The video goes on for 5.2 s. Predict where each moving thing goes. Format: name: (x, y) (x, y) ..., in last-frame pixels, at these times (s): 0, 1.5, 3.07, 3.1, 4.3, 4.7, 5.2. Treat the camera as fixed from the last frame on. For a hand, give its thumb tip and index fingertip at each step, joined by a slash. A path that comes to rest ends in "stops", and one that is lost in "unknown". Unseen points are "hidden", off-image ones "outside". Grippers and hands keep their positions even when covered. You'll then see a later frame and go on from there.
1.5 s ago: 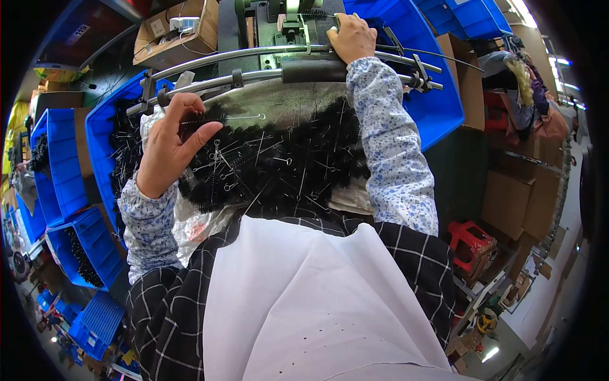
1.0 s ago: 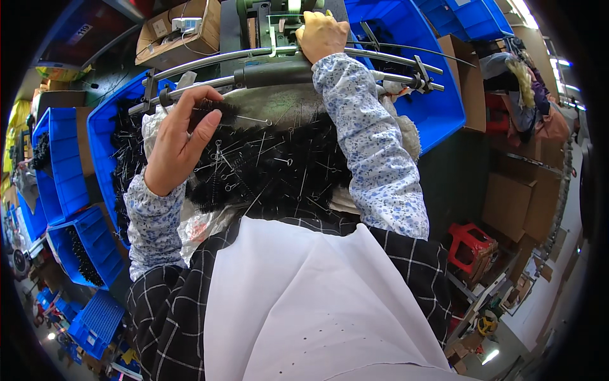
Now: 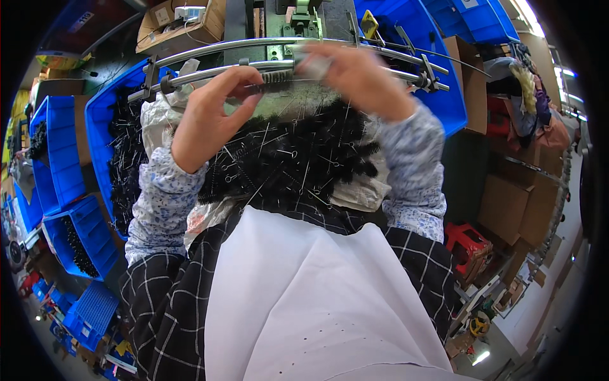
black bristle wire brush: (276, 78) (316, 7) hidden hidden hidden hidden hidden
black bristle wire brush: hidden (216, 109) (337, 15) (340, 14) (334, 11) (320, 10) (321, 10)
black bristle wire brush: hidden hidden hidden hidden (268, 131) (267, 117) (259, 108)
sliding machine carriage with black sleeve: hidden (307, 65) (330, 65) (330, 65) (327, 65) (310, 65) (311, 60)
left hand: (254, 101)/(255, 81) (209, 119)/(213, 95) (270, 146)/(276, 124) (269, 154)/(277, 134) (256, 144)/(268, 119) (257, 131)/(264, 103) (241, 125)/(249, 94)
right hand: (324, 65)/(313, 48) (328, 22)/(336, 9) (329, 32)/(324, 19) (336, 26)/(334, 15) (344, 14)/(347, 2) (329, 23)/(336, 8) (331, 22)/(338, 9)

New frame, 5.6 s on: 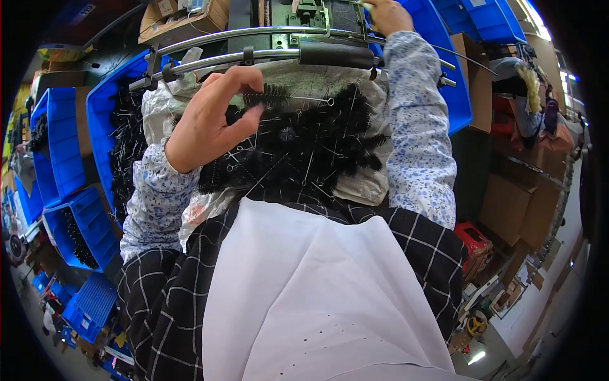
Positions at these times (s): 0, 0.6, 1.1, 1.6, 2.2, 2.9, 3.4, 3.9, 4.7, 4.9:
black bristle wire brush: (278, 95) (305, 49) (336, 2) outside outside hidden hidden hidden hidden hidden
black bristle wire brush: hidden hidden (286, 139) (270, 125) (267, 117) (276, 93) (327, 5) (332, 1) (335, 0) outside
sliding machine carriage with black sleeve: (335, 54) (335, 54) (335, 54) (329, 54) (288, 53) (333, 54) (333, 54) (333, 54) (330, 53) (315, 52)
left hand: (254, 112)/(258, 83) (279, 102)/(276, 71) (281, 153)/(291, 141) (263, 136)/(277, 120) (263, 127)/(273, 110) (269, 106)/(277, 86) (243, 99)/(247, 69) (254, 140)/(256, 126) (255, 136)/(255, 119) (257, 139)/(258, 120)
right hand: (367, 4)/(362, 3) (311, 45)/(307, 34) (341, 4)/outside (344, 6)/outside (314, 11)/(322, 0) (409, 3)/outside (328, 20)/(330, 11) (344, 4)/outside (345, 13)/(355, 1) (335, 13)/(342, 1)

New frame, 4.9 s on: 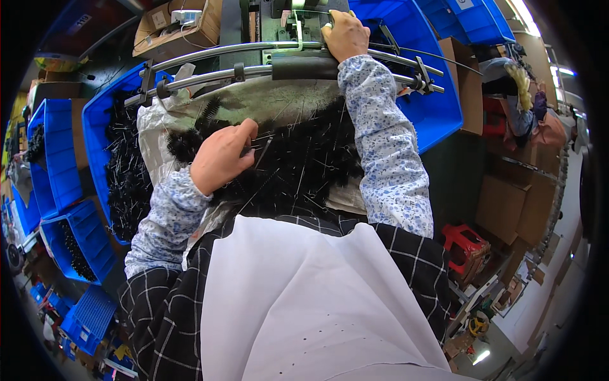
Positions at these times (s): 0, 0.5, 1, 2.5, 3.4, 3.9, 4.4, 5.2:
black bristle wire brush: (312, 12) (308, 12) (340, 12) hidden hidden hidden hidden hidden
black bristle wire brush: (250, 142) (259, 140) (253, 129) (267, 116) (328, 16) (323, 14) (325, 13) (329, 14)
black bristle wire brush: hidden hidden hidden hidden (245, 115) (250, 117) (245, 116) (232, 96)
sliding machine carriage with black sleeve: (304, 68) (301, 68) (325, 69) (325, 69) (325, 69) (325, 69) (318, 69) (324, 69)
left hand: (250, 153)/(250, 135) (248, 157)/(252, 144) (222, 124)/(221, 110) (251, 139)/(249, 115) (239, 129)/(238, 110) (245, 131)/(244, 112) (242, 127)/(238, 109) (219, 113)/(220, 98)
right hand: (325, 26)/(332, 13) (324, 24)/(330, 12) (375, 16)/(374, 15) (289, 123)/(273, 104) (338, 20)/(333, 11) (329, 18)/(328, 11) (335, 27)/(342, 14) (337, 25)/(345, 14)

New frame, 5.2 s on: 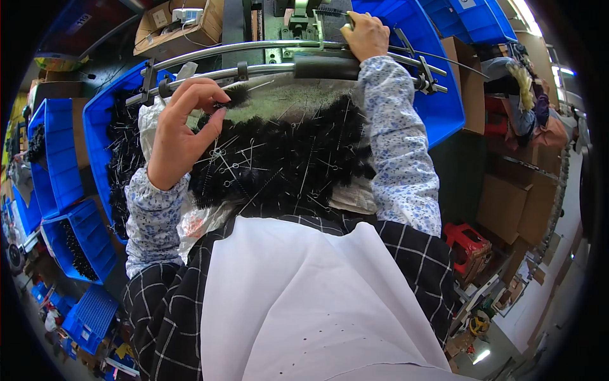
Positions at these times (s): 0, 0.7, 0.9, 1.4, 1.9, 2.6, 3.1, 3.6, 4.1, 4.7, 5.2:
black bristle wire brush: (236, 95) (280, 86) (303, 64) (327, 12) (322, 10) (322, 12) (307, 10) (346, 11) hidden hidden hidden
black bristle wire brush: hidden hidden hidden (254, 127) (255, 130) (221, 97) (231, 91) (254, 93) (288, 65) (327, 13) (331, 12)
black bristle wire brush: hidden hidden hidden hidden hidden hidden hidden hidden hidden (224, 122) (227, 107)
sliding machine carriage with black sleeve: (327, 68) (328, 67) (328, 67) (328, 67) (328, 67) (314, 67) (300, 66) (327, 68) stops
left hand: (222, 113)/(223, 97) (268, 101)/(272, 83) (254, 106)/(254, 79) (256, 137)/(257, 117) (254, 141)/(260, 114) (229, 110)/(224, 78) (226, 99)/(229, 76) (240, 102)/(244, 81) (252, 101)/(248, 69) (229, 135)/(230, 121) (220, 115)/(224, 99)
right hand: (340, 24)/(348, 13) (305, 91)/(290, 71) (307, 60)/(302, 44) (333, 16)/(331, 7) (331, 14)/(328, 9) (332, 26)/(340, 12) (320, 24)/(328, 11) (373, 13)/(374, 14) (295, 69)/(292, 48) (334, 15)/(332, 7) (344, 25)/(351, 10)

